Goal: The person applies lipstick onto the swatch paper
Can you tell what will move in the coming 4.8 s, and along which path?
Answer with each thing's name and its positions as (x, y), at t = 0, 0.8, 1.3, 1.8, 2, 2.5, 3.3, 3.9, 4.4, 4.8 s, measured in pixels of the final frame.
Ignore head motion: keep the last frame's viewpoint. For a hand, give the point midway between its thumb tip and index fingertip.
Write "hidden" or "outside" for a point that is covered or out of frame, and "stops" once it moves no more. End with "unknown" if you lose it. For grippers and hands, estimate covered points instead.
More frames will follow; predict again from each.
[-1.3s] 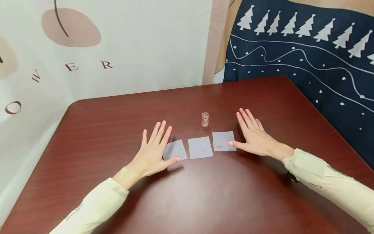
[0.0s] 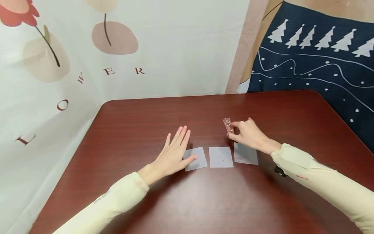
metallic red lipstick tube: (230, 129) (242, 128) (242, 126) (239, 128) (239, 129) (237, 114) (222, 122) (223, 124) (223, 125) (220, 125)
clear plastic lipstick cap: (227, 122) (187, 130) (200, 123) (209, 131) stops
left hand: (190, 143) (183, 132) (195, 127) (205, 134) (205, 136) (200, 111) (218, 116) (221, 119) (221, 119) (220, 123)
right hand: (225, 134) (239, 136) (238, 134) (235, 136) (236, 136) (234, 121) (221, 125) (224, 127) (225, 128) (220, 129)

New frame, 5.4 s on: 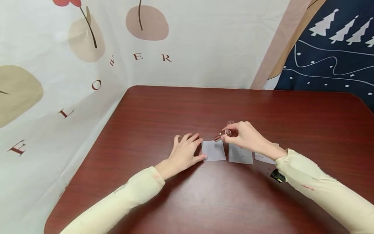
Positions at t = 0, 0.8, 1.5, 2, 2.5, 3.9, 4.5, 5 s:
left hand: (200, 149) (207, 144) stops
right hand: (220, 139) (216, 133) (215, 132) (214, 134) (214, 136) (215, 140) stops

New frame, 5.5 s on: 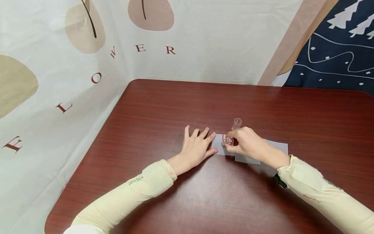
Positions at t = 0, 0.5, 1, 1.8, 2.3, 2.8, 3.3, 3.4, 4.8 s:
metallic red lipstick tube: (228, 141) (228, 143) (228, 145) (228, 149) (228, 150) (239, 139) (264, 137) (264, 138) (257, 138)
right hand: (223, 143) (223, 146) (223, 148) (223, 152) (223, 153) (233, 141) (261, 135) (259, 137) (252, 137)

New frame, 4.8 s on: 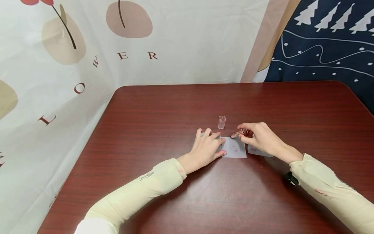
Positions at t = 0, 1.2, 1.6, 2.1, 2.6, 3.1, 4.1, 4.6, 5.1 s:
metallic red lipstick tube: (239, 133) (240, 136) (240, 137) (240, 139) (241, 140) (241, 142) (241, 145) (241, 147) (241, 148)
right hand: (235, 133) (236, 137) (236, 138) (236, 139) (236, 141) (236, 142) (236, 145) (237, 148) (237, 150)

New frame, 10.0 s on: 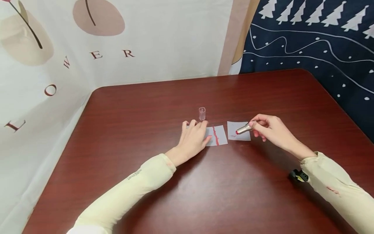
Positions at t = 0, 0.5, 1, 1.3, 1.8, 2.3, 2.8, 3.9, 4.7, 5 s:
metallic red lipstick tube: (245, 129) (249, 120) (246, 115) (245, 115) (245, 116) (244, 117) (243, 118) stops
left hand: (205, 131) (227, 129) (228, 134) stops
right hand: (244, 126) (244, 120) (242, 115) (241, 114) (240, 116) (238, 117) stops

